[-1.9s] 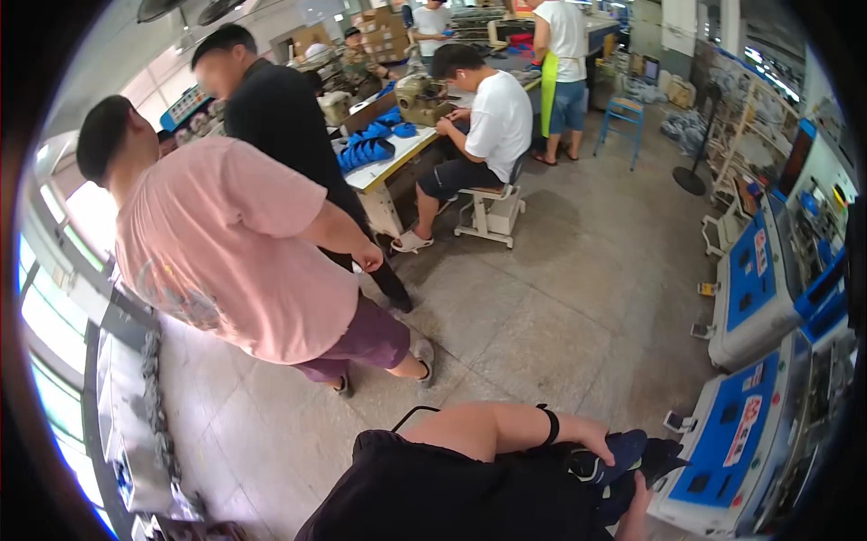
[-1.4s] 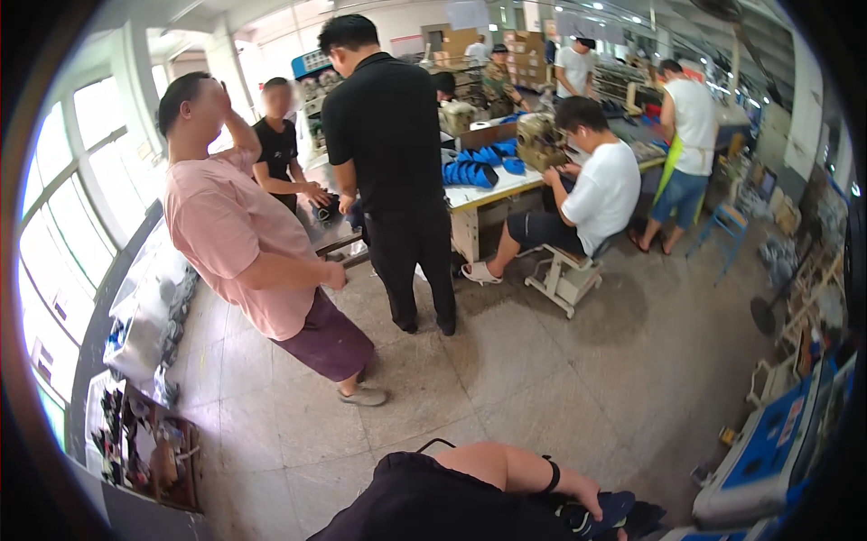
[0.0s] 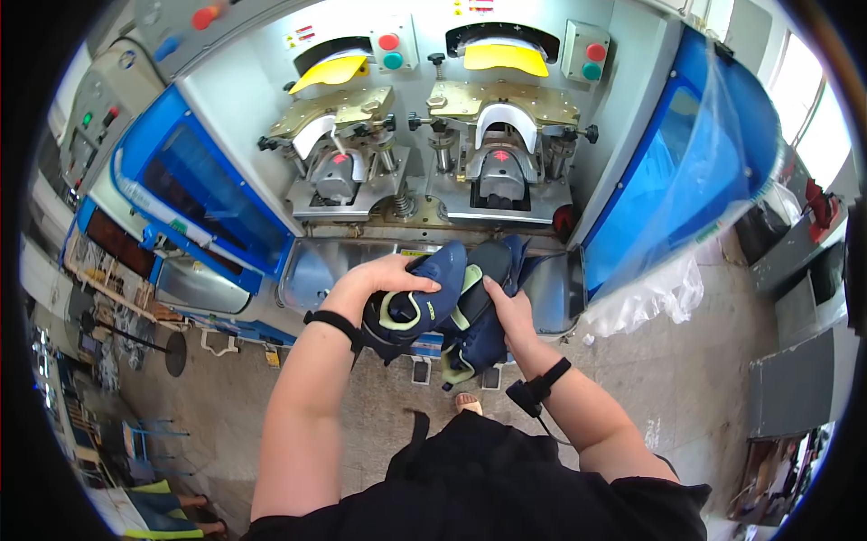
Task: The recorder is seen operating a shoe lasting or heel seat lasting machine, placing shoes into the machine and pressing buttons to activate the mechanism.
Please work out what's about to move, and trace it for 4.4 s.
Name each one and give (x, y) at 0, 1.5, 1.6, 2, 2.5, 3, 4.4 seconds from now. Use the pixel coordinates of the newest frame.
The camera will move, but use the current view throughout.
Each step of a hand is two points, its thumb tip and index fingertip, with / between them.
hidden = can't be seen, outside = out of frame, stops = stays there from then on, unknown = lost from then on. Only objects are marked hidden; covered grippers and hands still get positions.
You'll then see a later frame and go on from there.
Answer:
navy shoe upper with green lining: hidden (560, 280) (559, 278) (504, 276) (515, 218) (459, 195) (502, 39)
navy shoe upper with green lining: (423, 291) (386, 227) stops
bunch of navy shoe uppers: (386, 331) (350, 254) stops
bunch of navy shoe uppers: (484, 308) (457, 253) (456, 250) (463, 262) (473, 276) stops
left hand: (435, 289)/(423, 274) (473, 304)/(483, 274) (475, 300)/(484, 271) (471, 229)/(503, 256) (472, 207)/(502, 219) (417, 182)/(456, 196) (306, 213)/(332, 204)
right hand: (486, 281)/(495, 286) (552, 313)/(570, 303) (552, 308)/(567, 298) (526, 295)/(530, 286) (485, 300)/(527, 281) (442, 284)/(452, 264) (582, 95)/(596, 86)

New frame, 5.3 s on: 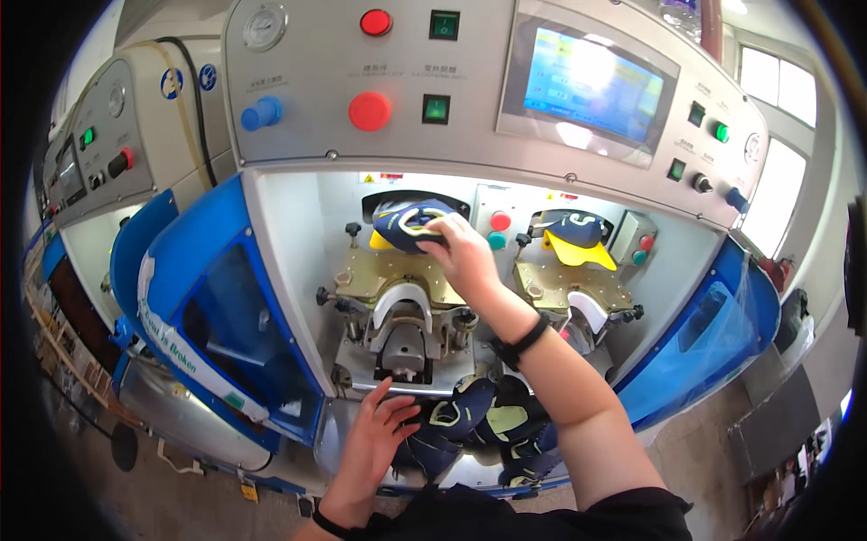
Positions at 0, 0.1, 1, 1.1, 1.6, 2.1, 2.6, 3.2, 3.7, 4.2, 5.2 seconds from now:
navy shoe upper with green lining: (413, 225) (408, 215) (418, 208) stops
navy shoe upper with green lining: hidden hidden hidden hidden (589, 430) (589, 430) (589, 430) (585, 431) (615, 424) (553, 462) (525, 439)
bunch of navy shoe uppers: (522, 433) (522, 433) (522, 433) (522, 433) (522, 433) (522, 433) (537, 427) (537, 429) (545, 420) stops
left hand: (367, 403)/(386, 381) (352, 411)/(372, 391) (421, 410)/(450, 410) (420, 410)/(448, 411) (372, 454)/(368, 459) (526, 476)/(525, 454) (517, 442)/(523, 440) (521, 472)/(532, 431) (532, 471)/(536, 437) (398, 419)/(382, 408) (431, 424)/(415, 406)
right hand: (424, 246)/(432, 229) (414, 226)/(424, 212) (476, 278)/(486, 270) (483, 278)/(491, 272) (623, 410)/(612, 421) (548, 473)/(547, 462) (562, 443)/(556, 440) (581, 442)/(578, 442) (639, 427)/(635, 417) (581, 456)/(570, 453) (558, 444)/(550, 443)

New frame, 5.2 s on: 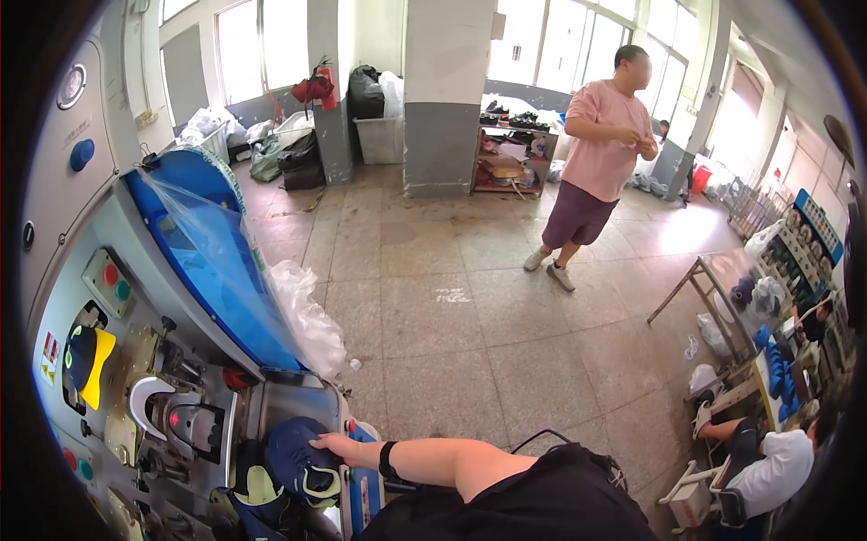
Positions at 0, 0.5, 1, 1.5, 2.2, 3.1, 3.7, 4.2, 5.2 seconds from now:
navy shoe upper with green lining: (302, 460) (273, 485) (238, 518) (287, 496) (284, 523) outside outside outside outside
left hand: outside outside (272, 521)/(240, 501) (257, 521)/(286, 485) (303, 524)/(270, 526) unknown
right hand: (307, 441)/(308, 439) (274, 458)/(262, 457) (260, 505)/(241, 504) (270, 489)/(239, 458) (205, 503)/(239, 523) outside outside outside (234, 439)/(211, 417)

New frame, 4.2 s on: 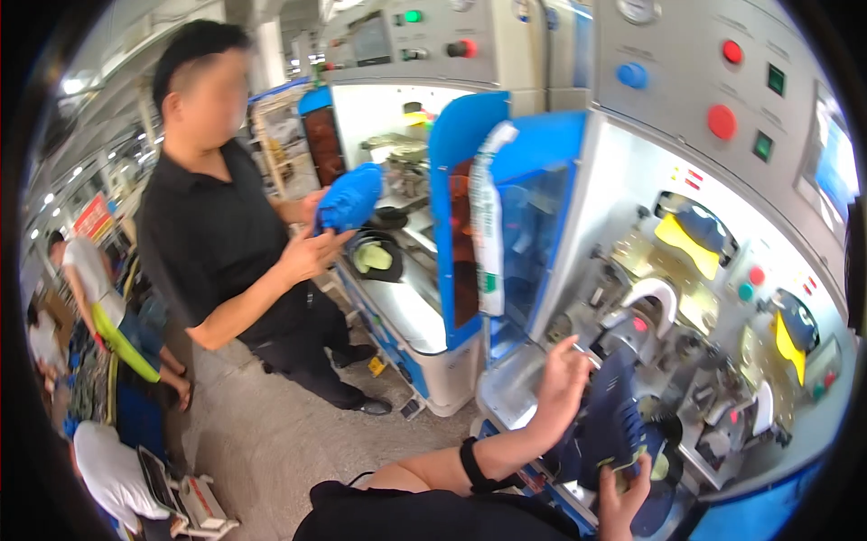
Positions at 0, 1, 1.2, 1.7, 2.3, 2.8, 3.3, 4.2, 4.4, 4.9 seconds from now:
navy shoe upper with green lining: (795, 319) (795, 319) (795, 319) (795, 319) (795, 319) (749, 420) (723, 421) stops
navy shoe upper with green lining: (610, 419) (590, 450) (589, 462) (595, 488) (624, 507) (635, 509) (652, 506) (648, 508) stops
left hand: (577, 357)/(578, 348) (643, 390)/(643, 404) (636, 401)/(640, 415) (633, 418)/(644, 430) (663, 439)/(675, 447) (682, 447)/(690, 455) (698, 436)/(688, 463) (693, 439)/(686, 463) (690, 439)/(679, 463) (687, 445)/(669, 469)
right hand: (597, 468)/(628, 448) (711, 480)/(733, 468) (779, 405)/(790, 403) (798, 345)/(804, 341) (811, 340)/(820, 338) (717, 463)/(734, 452) (705, 436)/(724, 419) (699, 439)/(713, 425) (699, 436)/(711, 423) (699, 435)/(714, 416)

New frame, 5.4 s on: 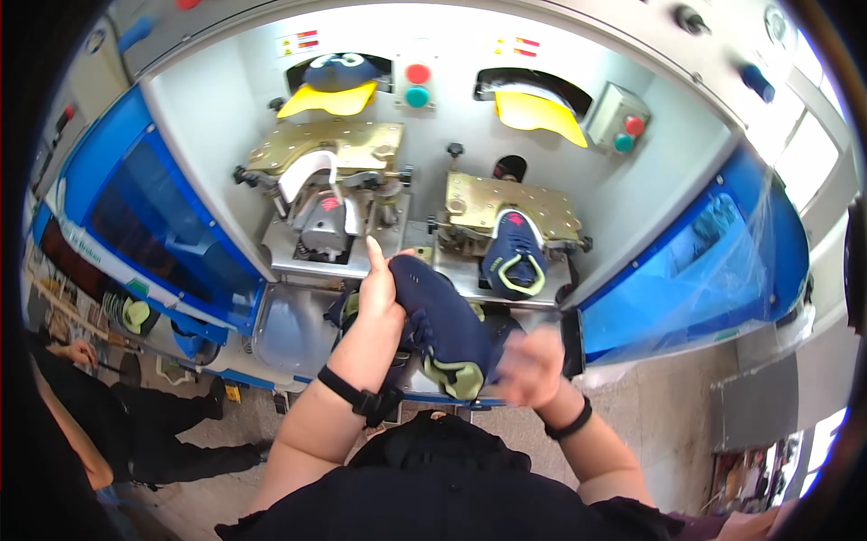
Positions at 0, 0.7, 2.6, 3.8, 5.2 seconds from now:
navy shoe upper with green lining: (339, 72) (339, 72) (327, 80) (312, 226) (312, 232)
navy shoe upper with green lining: (442, 325) (541, 103) (535, 90) stops
left hand: (367, 236)/(411, 250) (322, 282)/(355, 292) (320, 301)/(328, 302) (302, 263)/(323, 262) (300, 270)/(323, 272)
right hand: (492, 375)/(498, 357) (555, 129)/(571, 111) (322, 75)/(340, 71) (299, 256)/(307, 232) (295, 266)/(312, 233)

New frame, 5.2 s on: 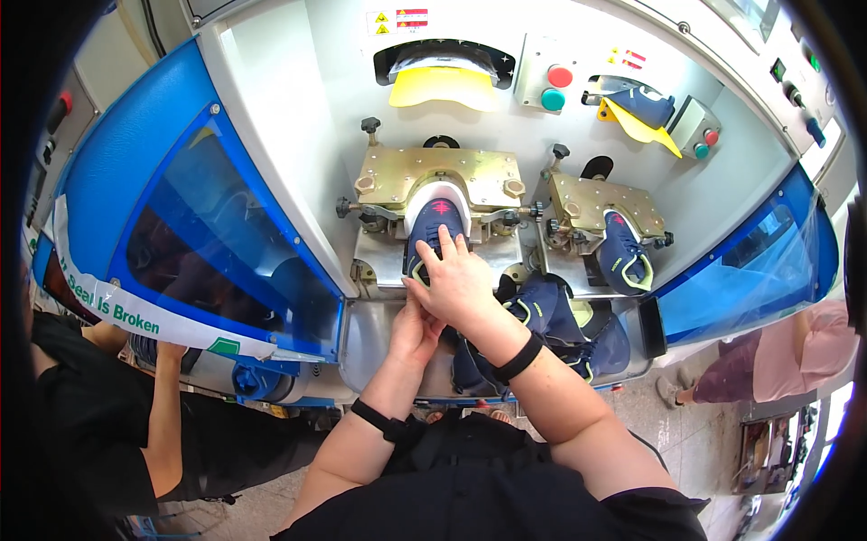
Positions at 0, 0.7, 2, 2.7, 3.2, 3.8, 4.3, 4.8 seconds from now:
navy shoe upper with green lining: (542, 304) (535, 308) (581, 278) (507, 76) (480, 70) (447, 65) stops
left hand: (406, 282)/(428, 281) (450, 321)/(453, 320) (548, 312)/(558, 286) (413, 329)/(429, 307) (316, 407)/(327, 387) (354, 420)/(360, 398) (438, 323)/(454, 317) (418, 315)/(429, 314)
right hand: (410, 280)/(425, 241) (566, 324)/(579, 305) (626, 330)/(599, 322) (526, 112)/(522, 89) unknown

